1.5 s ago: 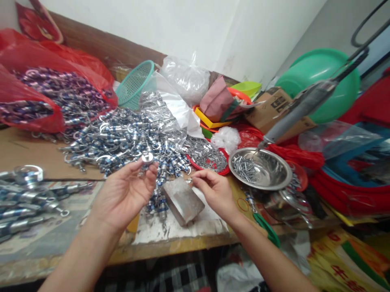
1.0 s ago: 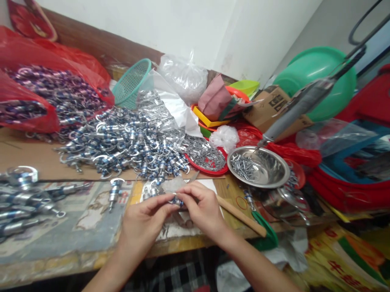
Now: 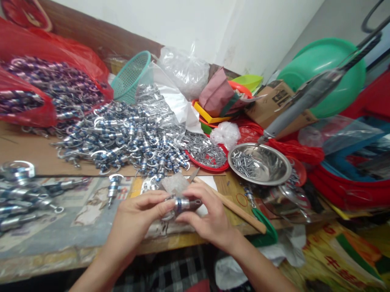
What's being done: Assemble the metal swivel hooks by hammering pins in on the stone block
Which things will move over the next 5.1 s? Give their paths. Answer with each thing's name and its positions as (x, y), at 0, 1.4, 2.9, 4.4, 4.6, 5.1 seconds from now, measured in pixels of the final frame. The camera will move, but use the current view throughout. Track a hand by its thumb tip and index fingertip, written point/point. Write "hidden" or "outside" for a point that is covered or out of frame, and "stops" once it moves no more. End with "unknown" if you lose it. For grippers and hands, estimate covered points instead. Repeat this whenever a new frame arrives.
wooden-handled hammer: (228, 203) (228, 203) (228, 203) (208, 195) (214, 192) (203, 217)
silver and blue swivel hook: (180, 205) (180, 211) (177, 214) (177, 216) stops
left hand: (173, 203)/(174, 201) (182, 205)/(170, 182) (178, 209)/(168, 180) stops
right hand: (182, 211)/(180, 200) (208, 163)/(204, 163) (188, 204)/(175, 205) (209, 201)/(207, 195) (213, 198)/(211, 190) (221, 232)/(205, 209)

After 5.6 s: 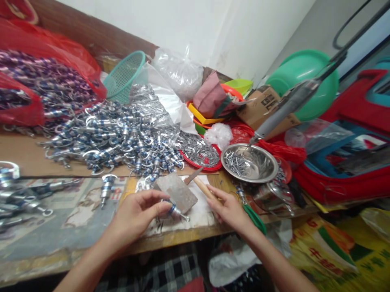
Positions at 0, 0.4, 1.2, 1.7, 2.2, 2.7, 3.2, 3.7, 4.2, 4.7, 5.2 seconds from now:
wooden-handled hammer: (208, 193) (219, 204) stops
silver and blue swivel hook: (172, 208) (178, 204) (173, 200) (179, 204) (177, 207) (176, 207) (172, 213) (172, 213) (173, 212) (173, 212) (170, 210)
left hand: (173, 204)/(172, 196) (173, 201)/(176, 201) (171, 203)/(172, 188) (171, 204)/(176, 204) (172, 206)/(174, 212) (177, 202)/(169, 183) (174, 204)/(166, 180) (174, 205)/(165, 180) (174, 206)/(166, 180) stops
right hand: (208, 200)/(204, 187) (203, 162)/(199, 162) (177, 194)/(176, 199) (176, 210)/(176, 198) (190, 212)/(177, 213) (196, 176)/(191, 177) (199, 160)/(196, 159) (196, 161)/(197, 157) (199, 159)/(195, 159) (178, 202)/(170, 205) (180, 215)/(171, 210)

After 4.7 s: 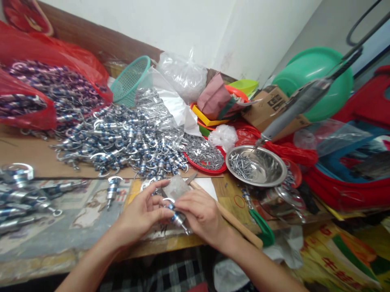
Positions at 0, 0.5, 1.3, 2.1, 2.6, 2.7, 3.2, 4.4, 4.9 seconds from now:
wooden-handled hammer: (225, 213) (225, 213) (217, 196) (219, 197) stops
silver and blue swivel hook: (175, 215) (173, 214) (176, 215) (176, 215) (179, 206) (178, 204) (182, 204) (185, 205) (183, 208)
left hand: (177, 210)/(170, 183) (176, 210)/(172, 183) (176, 211)/(170, 183) (177, 210)/(174, 195) (173, 207)/(175, 207) (173, 207)/(176, 206) (174, 205)/(178, 195) (177, 204)/(181, 212) (178, 211)/(184, 213)
right hand: (181, 205)/(173, 209) (183, 219)/(173, 213) (215, 204)/(213, 192) (215, 204)/(211, 189) (202, 159)/(203, 155) (201, 159)/(200, 157) (194, 168)/(190, 169) (194, 223)/(184, 217) (192, 219)/(180, 217)

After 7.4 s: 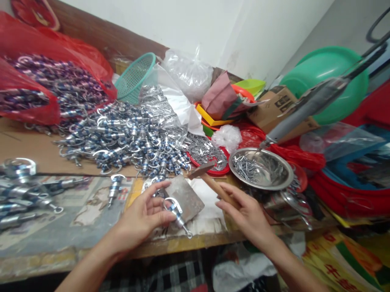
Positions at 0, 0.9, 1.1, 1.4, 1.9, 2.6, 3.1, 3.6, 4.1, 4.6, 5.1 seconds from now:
wooden-handled hammer: (221, 192) (206, 192) (223, 210) stops
silver and blue swivel hook: (177, 217) (93, 181) (71, 172) stops
silver and blue swivel hook: (115, 188) (115, 188) (115, 188) (111, 177) (177, 205) (175, 204) (174, 208) (173, 209) (177, 218) (181, 231) (182, 225)
right hand: (218, 201)/(214, 186) (210, 194)/(206, 188) (207, 170)/(203, 165) (199, 158)/(200, 153) (204, 158)/(201, 159) (182, 202)/(174, 202) (184, 210)/(178, 206) (184, 213)/(172, 201) (187, 217)/(179, 212) (200, 236)/(181, 243) (184, 238)/(188, 218)

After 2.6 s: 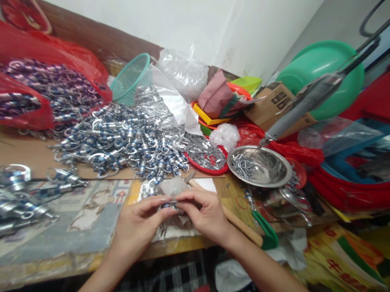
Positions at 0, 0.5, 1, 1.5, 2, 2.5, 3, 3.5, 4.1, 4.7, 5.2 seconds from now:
silver and blue swivel hook: (172, 205) (171, 209) (171, 211) (175, 220) (178, 233) (179, 226) (175, 228) (175, 233) (171, 231) (177, 230) (175, 221)
left hand: (173, 208)/(173, 202) (170, 210)/(171, 204) (169, 212)/(172, 206) (170, 219)/(176, 215) (177, 226)/(184, 227) (172, 219)/(177, 224) (174, 214)/(174, 211) (175, 221)/(172, 221) (169, 214)/(156, 193) (175, 213)/(169, 197) (176, 211)/(163, 184)
right hand: (180, 203)/(172, 204) (182, 211)/(175, 207) (182, 214)/(169, 202) (185, 218)/(176, 213) (197, 237)/(177, 245) (181, 239)/(186, 219) (186, 241)/(178, 235) (188, 237)/(177, 235) (176, 235)/(172, 231) (177, 236)/(176, 228) (220, 166)/(214, 164)

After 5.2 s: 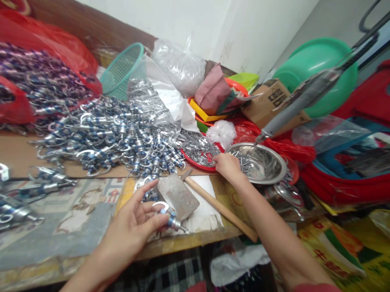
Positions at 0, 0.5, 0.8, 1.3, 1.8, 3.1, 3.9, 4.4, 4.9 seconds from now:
wooden-handled hammer: (218, 206) (218, 206) (218, 206) (218, 206) (218, 206) (209, 196) (222, 207) stops
silver and blue swivel hook: (171, 220) (171, 219) (171, 218) (168, 213) (171, 218) (172, 219) (174, 212) (170, 212) (174, 216)
left hand: (172, 211)/(159, 183) (173, 211)/(159, 177) (171, 212)/(158, 176) (171, 211)/(159, 177) (172, 212)/(158, 178) (170, 213)/(169, 198) (170, 210)/(174, 209) (171, 215)/(176, 206) (170, 210)/(171, 219)
right hand: (217, 164)/(211, 162) (207, 158)/(203, 159) (181, 201)/(173, 209) (175, 233)/(167, 225) (192, 216)/(178, 205) (210, 203)/(206, 189) (205, 157)/(200, 155) (174, 213)/(168, 213) (189, 237)/(172, 229)

